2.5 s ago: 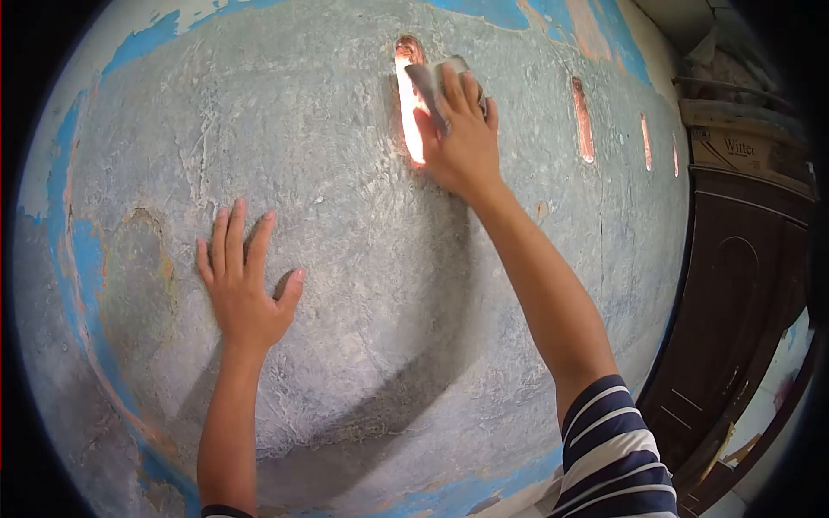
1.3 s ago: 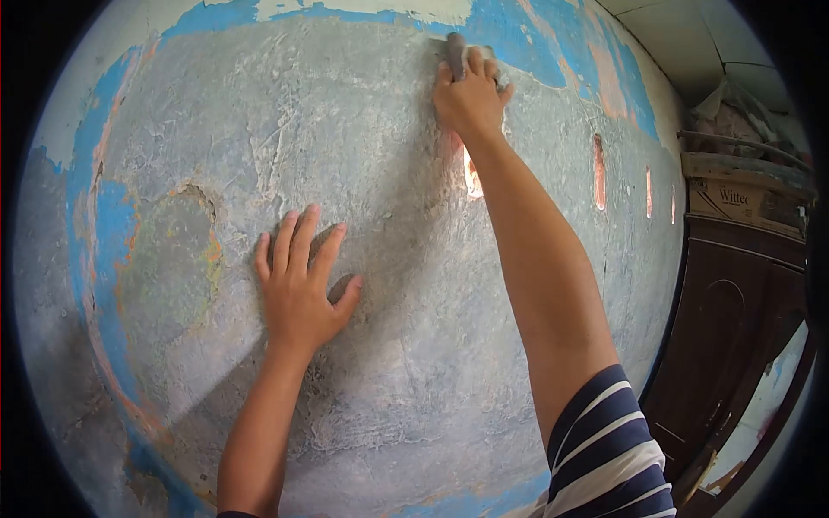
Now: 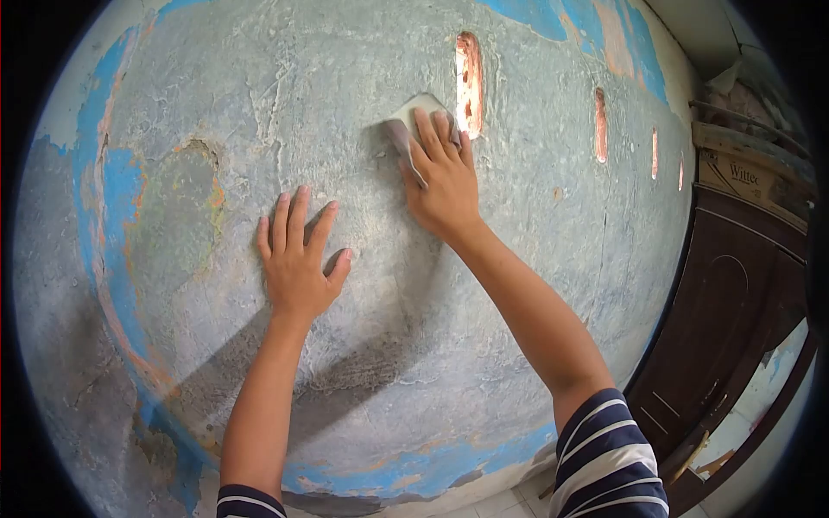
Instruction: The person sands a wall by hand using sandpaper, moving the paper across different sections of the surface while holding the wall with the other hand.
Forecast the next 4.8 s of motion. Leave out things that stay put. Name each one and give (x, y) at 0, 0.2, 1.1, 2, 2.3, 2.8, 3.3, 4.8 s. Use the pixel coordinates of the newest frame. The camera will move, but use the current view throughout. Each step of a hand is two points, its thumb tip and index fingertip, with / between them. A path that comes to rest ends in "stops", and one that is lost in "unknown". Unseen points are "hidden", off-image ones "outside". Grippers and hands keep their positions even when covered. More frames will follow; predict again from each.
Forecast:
folded gray sandpaper sheet: (417, 127) (440, 178) (461, 317) (460, 415) (451, 433) (445, 445) (439, 423) (403, 201)
left hand: (340, 251)/(334, 206) (343, 270)/(330, 226) (378, 337)/(355, 306) (367, 401)/(333, 380) (355, 415)/(324, 392) (331, 434)/(309, 411) (314, 431)/(289, 409) (280, 414)/(252, 394)
right hand: (414, 163)/(413, 123) (433, 219)/(432, 181) (443, 343)/(452, 310) (453, 434)/(456, 408) (442, 446)/(450, 425) (428, 451)/(448, 440) (417, 427)/(438, 412) (388, 224)/(398, 188)

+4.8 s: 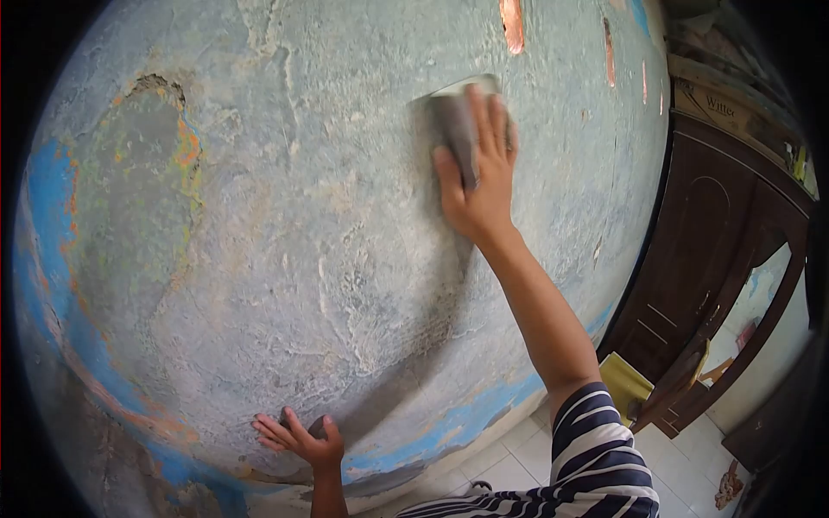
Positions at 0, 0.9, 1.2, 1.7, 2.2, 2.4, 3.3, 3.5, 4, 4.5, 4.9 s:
folded gray sandpaper sheet: (461, 119) outside outside outside outside outside (433, 123) (455, 189) (455, 335) (464, 364) (486, 376)
left hand: (322, 417)/(283, 406) (295, 408)/(265, 390) (293, 407)/(265, 389) (296, 409)/(267, 390) (298, 409)/(269, 392) (297, 410)/(267, 392) (310, 410)/(278, 394) (318, 408)/(283, 393) (331, 403)/(291, 390) (339, 395)/(294, 386) (360, 389)/(316, 383)
right hand: (441, 150)/(452, 103) outside outside outside outside outside (417, 177)/(417, 127) (437, 233)/(445, 184) (445, 358)/(452, 326) (461, 382)/(467, 354) (472, 395)/(481, 369)

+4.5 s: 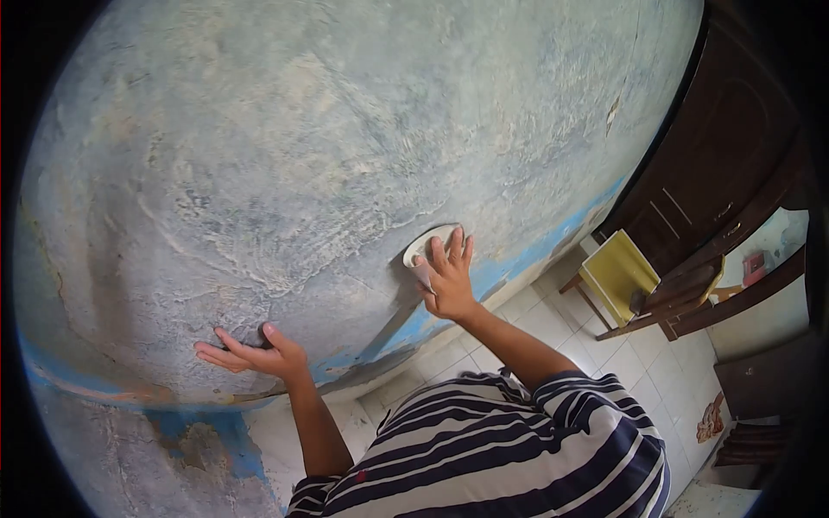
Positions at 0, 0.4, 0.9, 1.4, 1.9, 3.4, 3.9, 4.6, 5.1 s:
folded gray sandpaper sheet: (430, 251) (465, 261) (479, 267) (421, 303) (407, 319) (384, 328) (378, 298) (417, 204) (365, 117)
left hand: (262, 324)/(212, 326) (287, 309)/(233, 316) (288, 319)/(239, 317) (228, 359)/(189, 358) (229, 364)/(192, 361) (232, 366)/(201, 358) (231, 367)/(204, 357) (227, 362)/(191, 358) (179, 329)/(124, 330)
right hand: (428, 274)/(432, 239) (448, 283)/(458, 252) (461, 284)/(480, 260) (406, 321)/(432, 294) (384, 335)/(408, 311) (370, 332)/(370, 330) (360, 323)/(382, 298) (388, 232)/(394, 195) (344, 175)/(330, 120)

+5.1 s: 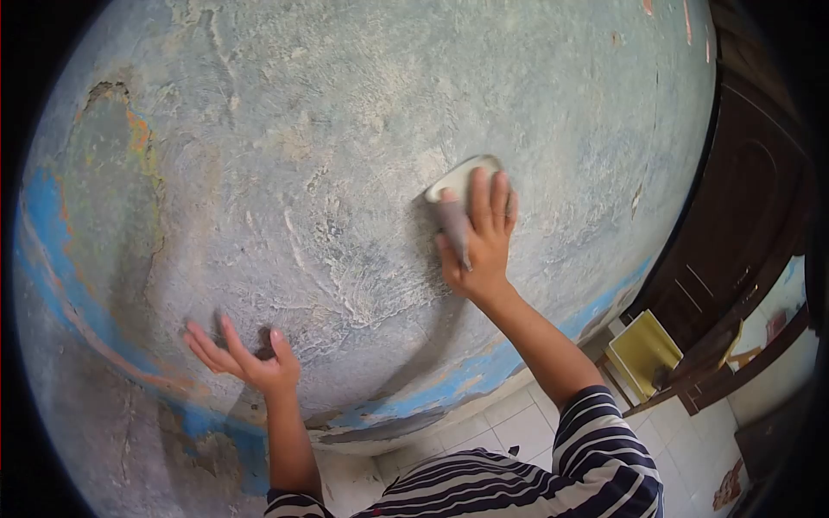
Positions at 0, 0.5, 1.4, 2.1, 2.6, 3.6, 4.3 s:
folded gray sandpaper sheet: (459, 198) (426, 44) hidden hidden hidden hidden outside
left hand: (272, 328)/(218, 312) (229, 253)/(176, 219) (196, 187)/(145, 142) (200, 188)/(153, 143) (169, 205)/(128, 162) (101, 240)/(73, 206) (157, 302)/(122, 267)
right hand: (436, 238)/(435, 196) (402, 106)/(395, 44) unknown

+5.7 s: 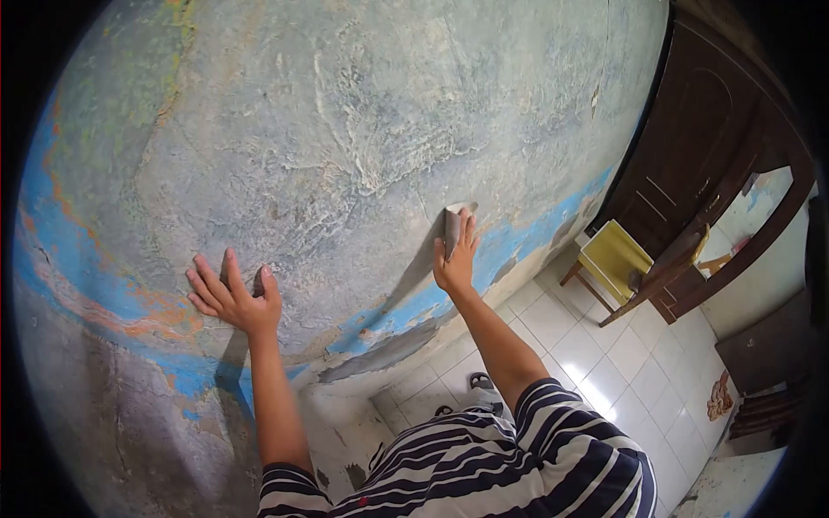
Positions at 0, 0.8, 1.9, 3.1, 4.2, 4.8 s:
folded gray sandpaper sheet: (457, 221) (422, 281) (411, 220) (388, 23) hidden hidden
left hand: (263, 268)/(229, 248) (263, 267)/(232, 248) (262, 268)/(232, 249) (250, 259)/(214, 242) (192, 162)/(148, 145) (131, 90)/(98, 64)
right hand: (431, 245)/(442, 215) (408, 298)/(426, 271) (397, 238)/(407, 207) (365, 66)/(358, 21) unknown

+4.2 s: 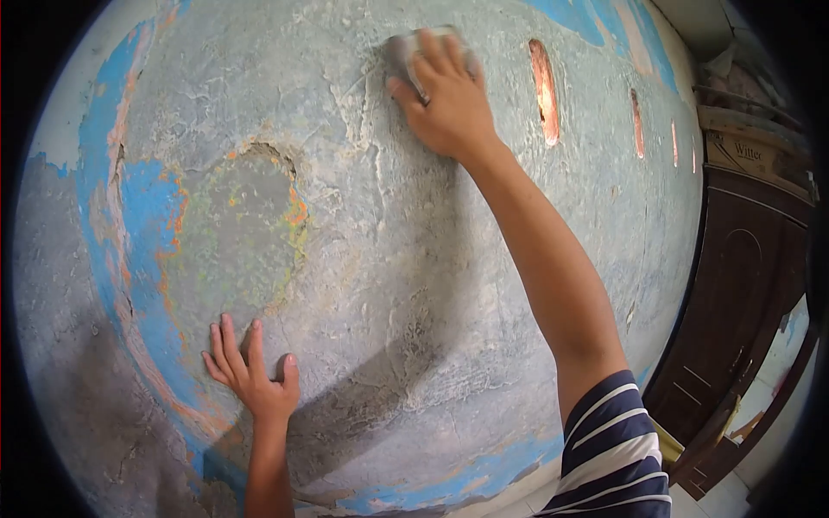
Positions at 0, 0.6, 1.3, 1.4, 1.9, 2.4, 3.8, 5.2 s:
folded gray sandpaper sheet: (426, 58) (441, 3) outside outside outside (370, 26) (449, 353) (460, 464)
left hand: (286, 352)/(255, 320) (251, 275)/(227, 231) unknown
right hand: (397, 83)/(403, 43) (412, 14)/outside outside outside (342, 18)/outside (332, 51)/(347, 19) (414, 371)/(425, 340) (446, 460)/(449, 460)

